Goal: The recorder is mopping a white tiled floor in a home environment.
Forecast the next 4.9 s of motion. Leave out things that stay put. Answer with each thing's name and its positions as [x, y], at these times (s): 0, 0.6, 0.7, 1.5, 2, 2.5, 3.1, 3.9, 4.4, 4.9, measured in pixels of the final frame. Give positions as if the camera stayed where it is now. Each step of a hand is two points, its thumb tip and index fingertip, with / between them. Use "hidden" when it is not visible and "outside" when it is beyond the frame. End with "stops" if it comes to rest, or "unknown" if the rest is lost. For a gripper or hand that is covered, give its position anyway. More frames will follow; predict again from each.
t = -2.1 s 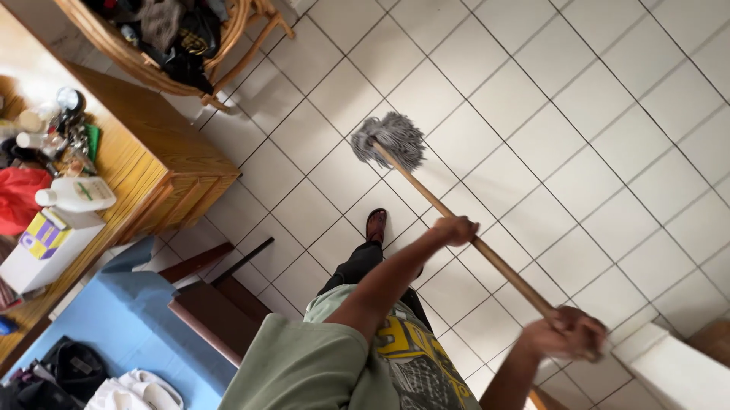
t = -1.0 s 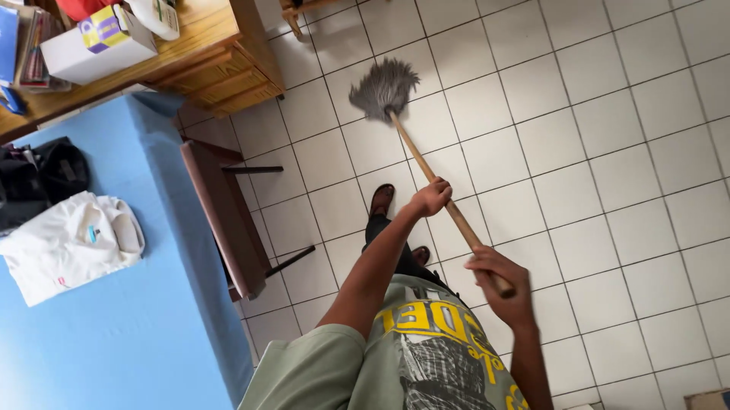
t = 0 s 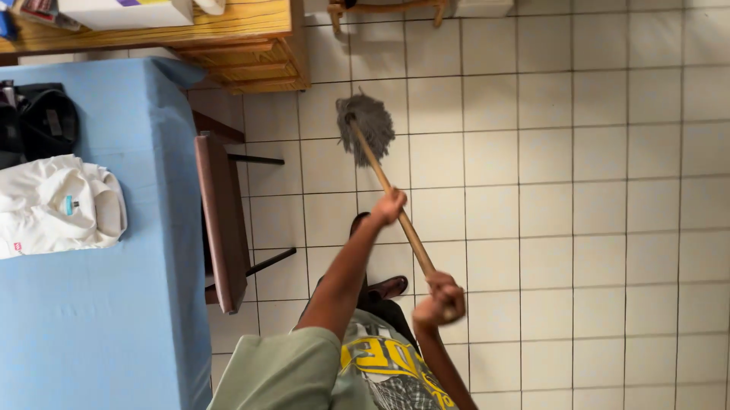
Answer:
grey string mop with wooden handle: [378, 171] [360, 124] [368, 129] [361, 137] [354, 146] [363, 204] [350, 210] [273, 170] [330, 187] [382, 236]
left hand: [403, 204]/[403, 201] [396, 183]/[394, 183] [403, 183]/[401, 184] [400, 164]/[400, 170] [406, 187]/[403, 188] [416, 214]/[416, 217] [412, 221]/[404, 234] [334, 185]/[335, 188] [392, 204]/[401, 201] [431, 229]/[432, 236]
right hand: [443, 289]/[442, 294] [371, 220]/[374, 224] [384, 235]/[385, 237] [459, 227]/[453, 241] [422, 214]/[412, 212] [464, 297]/[455, 294] [475, 285]/[465, 294] [334, 213]/[328, 209] [419, 258]/[415, 258] [522, 322]/[519, 327]

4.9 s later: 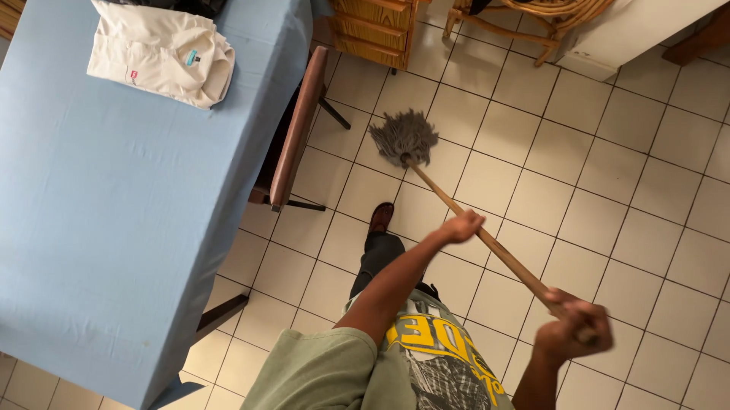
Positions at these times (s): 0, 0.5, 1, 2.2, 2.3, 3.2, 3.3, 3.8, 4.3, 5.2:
grey string mop with wooden handle: [441, 195] [402, 193] [343, 174] [355, 155] [363, 153] [384, 109] [387, 109] [394, 128] [417, 119] [428, 225]
left hand: [482, 215]/[476, 226] [456, 212]/[448, 226] [384, 194]/[380, 196] [402, 188]/[399, 181] [418, 191]/[415, 182] [413, 144]/[412, 139] [414, 144]/[417, 144] [427, 156]/[430, 162] [438, 164]/[445, 155] [461, 253]/[458, 256]
right hand: [567, 296]/[560, 302] [582, 269]/[564, 277] [430, 214]/[422, 222] [441, 231]/[438, 229] [466, 225]/[464, 227] [430, 171]/[423, 175] [435, 170]/[428, 177] [469, 181]/[463, 188] [445, 194]/[441, 197] [518, 332]/[510, 330]

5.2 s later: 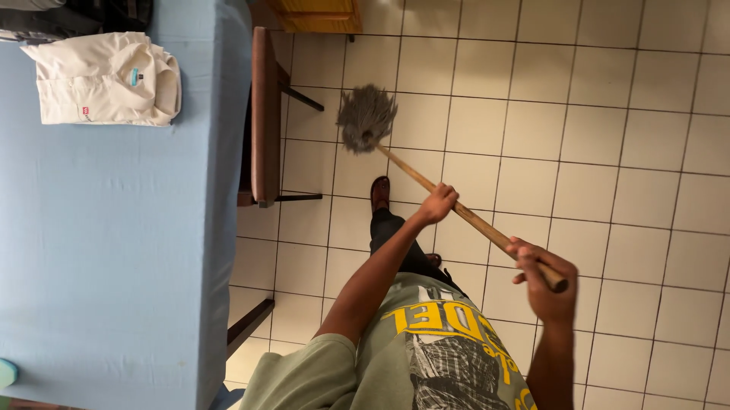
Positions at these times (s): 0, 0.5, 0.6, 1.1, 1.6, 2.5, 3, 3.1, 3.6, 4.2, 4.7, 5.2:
grey string mop with wooden handle: [414, 174] [460, 172] [463, 154] [456, 83] [488, 102] [556, 109] [557, 180] [559, 197] [536, 274] [439, 218] [384, 193] [401, 274]
left hand: [457, 194]/[456, 199] [487, 204]/[487, 195] [484, 195]/[484, 182] [461, 147]/[465, 143] [506, 162]/[506, 162] [532, 160]/[542, 153] [550, 223]/[548, 234] [554, 237]/[552, 246] [596, 320]/[574, 323] [479, 266]/[473, 272] [429, 236]/[422, 235] [469, 306]/[465, 304]
right hand: [524, 251]/[516, 251] [547, 253]/[538, 257] [530, 241]/[526, 244] [450, 177]/[455, 175] [533, 218]/[533, 214] [521, 185]/[522, 187] [529, 269]/[531, 274] [542, 300]/[543, 306] outside [542, 373]/[523, 365] [452, 289]/[441, 296] [525, 384]/[517, 389]

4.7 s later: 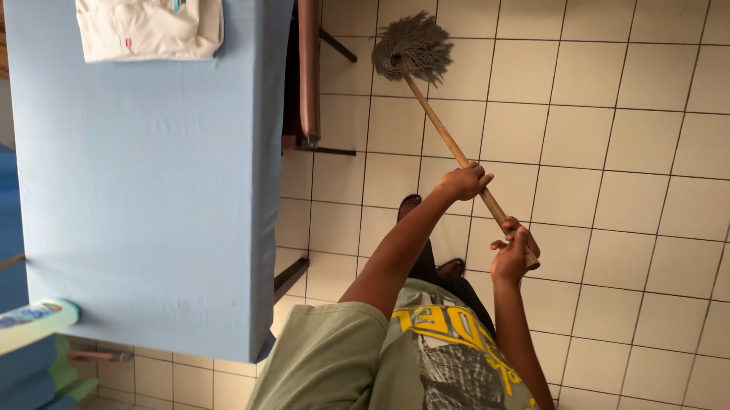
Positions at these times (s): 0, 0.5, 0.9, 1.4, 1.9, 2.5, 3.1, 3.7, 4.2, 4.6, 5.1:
grey string mop with wooden handle: [443, 131] [464, 214] [453, 212] [408, 158] [377, 149] [429, 190] [455, 247] [403, 246] [302, 247] [304, 258] [328, 272]
left hand: [490, 178]/[479, 180] [539, 247]/[530, 249] [537, 244]/[526, 251] [472, 176]/[469, 182] [451, 177]/[446, 174] [518, 209]/[520, 201] [534, 231]/[533, 247] [476, 235]/[476, 249] [343, 234]/[348, 235] [349, 244]/[351, 242] [397, 243]/[401, 245]
right hand: [523, 227]/[511, 235] [618, 319]/[607, 324] [643, 310]/[627, 319] [559, 211]/[548, 222] [467, 176]/[459, 184] [578, 232]/[571, 237] [631, 324]/[615, 334] [564, 274]/[559, 283] [360, 263]/[357, 259] [357, 291]/[353, 284] [406, 350]/[396, 341]

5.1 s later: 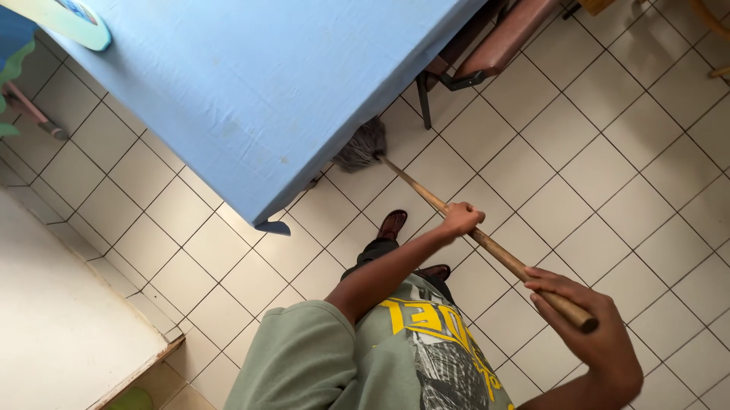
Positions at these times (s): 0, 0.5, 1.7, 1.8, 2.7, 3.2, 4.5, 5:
grey string mop with wooden handle: [427, 195] [429, 155] [403, 177] [381, 170] [433, 265] [481, 245] [468, 311] [482, 307]
left hand: [482, 218]/[477, 222] [442, 183]/[447, 179] [438, 191]/[432, 195] [411, 185]/[408, 186] [479, 281]/[473, 275] [478, 267]/[481, 262] [458, 324]/[459, 317] [459, 320]/[455, 323]
right hand: [535, 299]/[526, 286] [446, 276]/[441, 267] [529, 258]/[522, 256] [481, 242]/[477, 240] [551, 381]/[543, 377] [460, 358]/[461, 362] outside outside

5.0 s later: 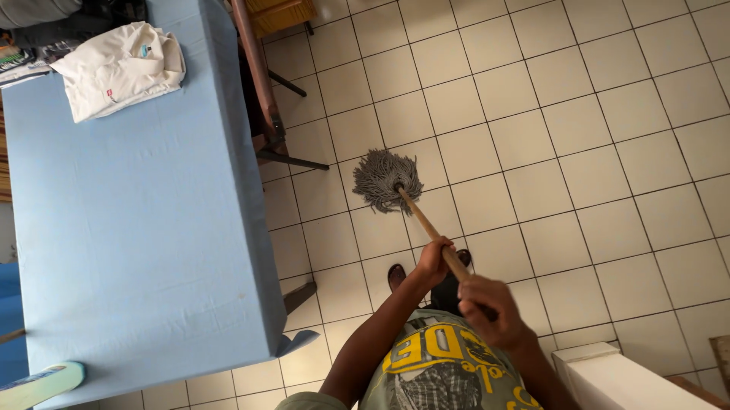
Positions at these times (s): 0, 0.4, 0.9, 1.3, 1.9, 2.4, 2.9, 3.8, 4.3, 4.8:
grey string mop with wooden handle: [420, 216] [418, 174] [440, 136] [481, 161] [503, 148] [479, 100] [503, 95] [561, 100] [577, 84] [613, 142]
left hand: [448, 240]/[450, 244] [431, 208]/[430, 209] [456, 177]/[459, 185] [503, 192]/[502, 201] [500, 188]/[501, 191] [471, 142]/[473, 147] [498, 152]/[496, 168] [527, 151]/[522, 156] [552, 143]/[546, 158] [585, 197]/[578, 205]
right hand: [462, 303]/[463, 300] [437, 278]/[450, 273] [473, 190]/[473, 203] [580, 220]/[575, 240] [557, 215]/[574, 219] [487, 160]/[500, 164] [532, 161]/[535, 168] [560, 151]/[573, 162] [566, 135]/[570, 145] [645, 188]/[649, 181]

